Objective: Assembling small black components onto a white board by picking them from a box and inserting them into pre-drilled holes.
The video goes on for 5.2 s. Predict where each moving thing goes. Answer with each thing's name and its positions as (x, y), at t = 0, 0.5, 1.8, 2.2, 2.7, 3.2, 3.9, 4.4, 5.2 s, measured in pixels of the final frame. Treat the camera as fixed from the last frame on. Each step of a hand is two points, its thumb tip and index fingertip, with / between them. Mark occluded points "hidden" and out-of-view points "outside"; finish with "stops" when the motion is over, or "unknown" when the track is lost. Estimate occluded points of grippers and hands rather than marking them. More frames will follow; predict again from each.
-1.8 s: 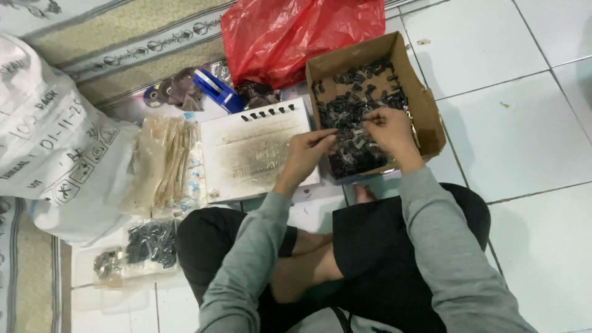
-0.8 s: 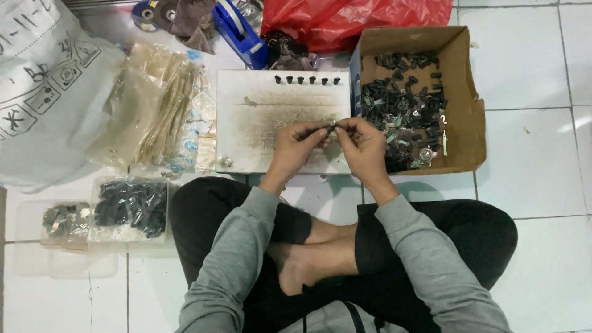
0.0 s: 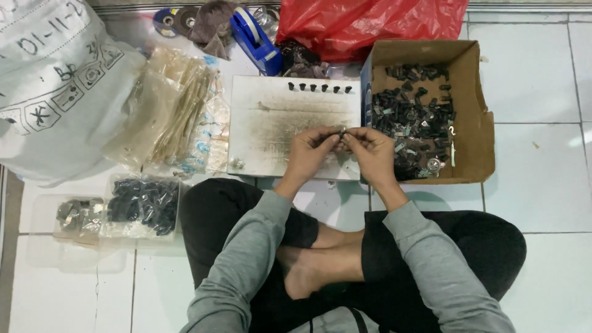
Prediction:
small black plastic component: (341, 133) (311, 115) (285, 89) (290, 91) stops
left hand: (338, 138)/(340, 131) (312, 120)/(311, 112) (289, 97)/(283, 90) (288, 109)/(279, 99) (295, 140)/(292, 132) (303, 164)/(303, 156) (310, 190)/(307, 174) (313, 191)/(309, 172) (390, 132)/(391, 131)
right hand: (345, 137)/(346, 133) (332, 133)/(331, 123) (295, 133)/(294, 107) (301, 137)/(300, 112) (319, 150)/(318, 126) (329, 176)/(330, 147) (336, 197)/(340, 163) (336, 193)/(341, 159) (398, 148)/(401, 136)

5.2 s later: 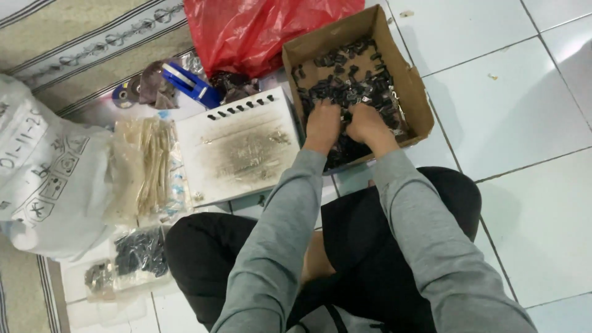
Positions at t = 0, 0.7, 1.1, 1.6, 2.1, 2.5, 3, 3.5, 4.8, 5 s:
small black plastic component: hidden hidden hidden hidden hidden hidden (306, 126) (263, 153) (269, 151) (269, 151)
left hand: (331, 114)/(333, 112) (325, 114)/(326, 114) (341, 117)/(343, 110) (346, 122)/(351, 119) (351, 120)/(354, 117) (347, 122)/(348, 127) (306, 131)/(307, 124) (260, 156)/(266, 153) (268, 153)/(273, 149) (269, 155)/(273, 149)
right hand: (350, 124)/(352, 111) (368, 119)/(372, 114) (357, 108)/(357, 106) (361, 120)/(365, 119) (358, 118)/(363, 122) (371, 125)/(375, 127) (335, 108)/(336, 106) (273, 151)/(271, 144) (275, 154)/(274, 148) (276, 154)/(275, 148)

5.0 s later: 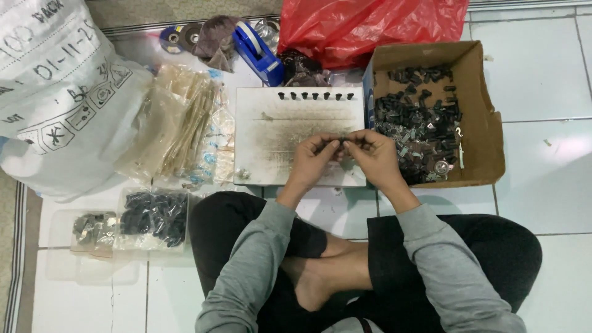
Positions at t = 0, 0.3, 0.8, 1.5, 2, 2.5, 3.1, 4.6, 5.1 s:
small black plastic component: (341, 140) (341, 142) (282, 110) (270, 91) (265, 89) stops
left hand: (337, 144)/(340, 139) (337, 147)/(339, 140) (282, 113)/(284, 107) (271, 94)/(270, 89) (267, 99)/(264, 85) (320, 126)/(327, 110) (307, 124)/(304, 105) (411, 152)/(407, 149) (420, 146)/(414, 141)
right hand: (346, 145)/(346, 138) (345, 145)/(347, 136) (335, 155)/(330, 148) (334, 154)/(329, 150) (336, 154)/(330, 148) (337, 157)/(332, 152) (335, 157)/(331, 152) (419, 146)/(420, 145) (423, 142)/(423, 145)

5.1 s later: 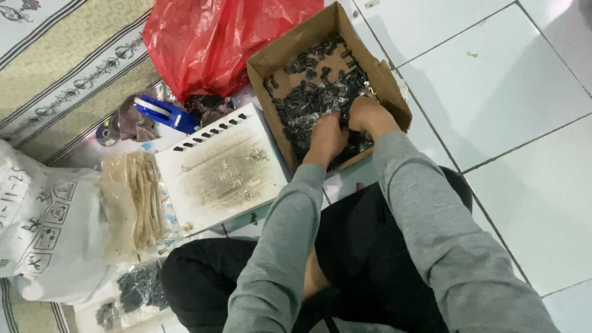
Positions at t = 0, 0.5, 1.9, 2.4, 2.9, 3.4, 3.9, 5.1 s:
small black plastic component: hidden hidden (235, 172) (237, 172) (241, 170) (185, 178) (166, 167) (172, 161)
left hand: (343, 127)/(338, 124) (334, 117)/(334, 114) (238, 173)/(242, 166) (241, 173)/(242, 166) (245, 175)/(245, 166) (197, 179)/(193, 171) (180, 164)/(172, 162) (190, 178)/(178, 175)
right hand: (354, 118)/(359, 119) (342, 115)/(340, 112) (256, 154)/(254, 156) (248, 167)/(248, 168) (256, 166)/(255, 165) (239, 177)/(237, 174) (196, 193)/(192, 174) (221, 192)/(207, 169)

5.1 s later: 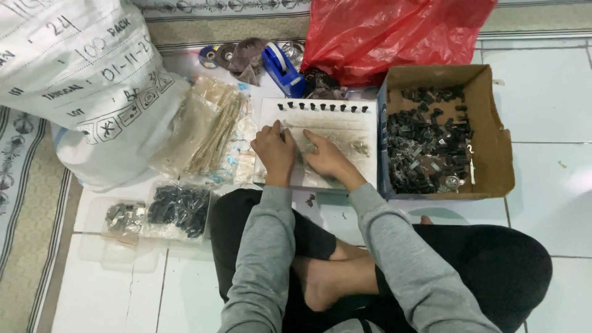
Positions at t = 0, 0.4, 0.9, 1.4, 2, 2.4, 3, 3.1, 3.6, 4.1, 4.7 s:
left hand: (288, 131)/(279, 123) (310, 158)/(307, 148) (325, 178)/(323, 168) (326, 184)/(324, 176) (350, 196)/(352, 185) (412, 169)/(415, 161) (413, 155)/(413, 157) (417, 159)/(416, 157) (424, 157)/(426, 153) (424, 160)/(423, 166) (360, 143)/(365, 137)
right hand: (311, 157)/(306, 132) (335, 173)/(337, 145) (360, 180)/(365, 152) (365, 192)/(372, 161) (372, 197)/(364, 172) (446, 169)/(446, 160) (429, 163)/(430, 156) (428, 165)/(430, 158) (427, 159)/(425, 158) (433, 164)/(433, 165) (383, 145)/(382, 142)

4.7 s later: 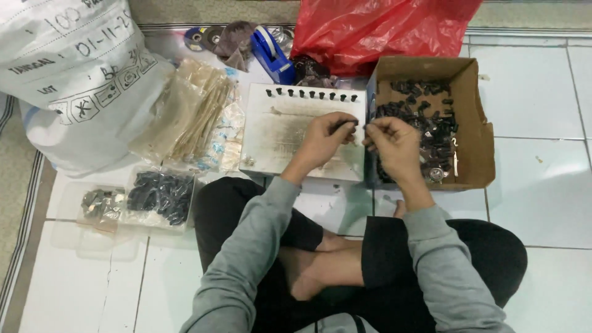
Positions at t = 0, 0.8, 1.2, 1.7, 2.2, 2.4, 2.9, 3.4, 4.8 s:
small black plastic component: (355, 123) (293, 112) (274, 97) (257, 92) (260, 95) (261, 94) hidden hidden hidden
left hand: (350, 126)/(355, 120) (291, 115)/(295, 108) (270, 103)/(272, 94) (242, 113)/(243, 95) (252, 116)/(251, 97) (253, 116)/(252, 96) (253, 118)/(246, 100) (281, 127)/(269, 106) (409, 177)/(400, 176)
right hand: (371, 129)/(371, 127) (295, 112)/(292, 115) (275, 106)/(276, 100) (263, 96)/(261, 91) (266, 98)/(265, 94) (266, 98)/(265, 93) (271, 93)/(270, 86) (420, 144)/(423, 137) (436, 164)/(431, 169)

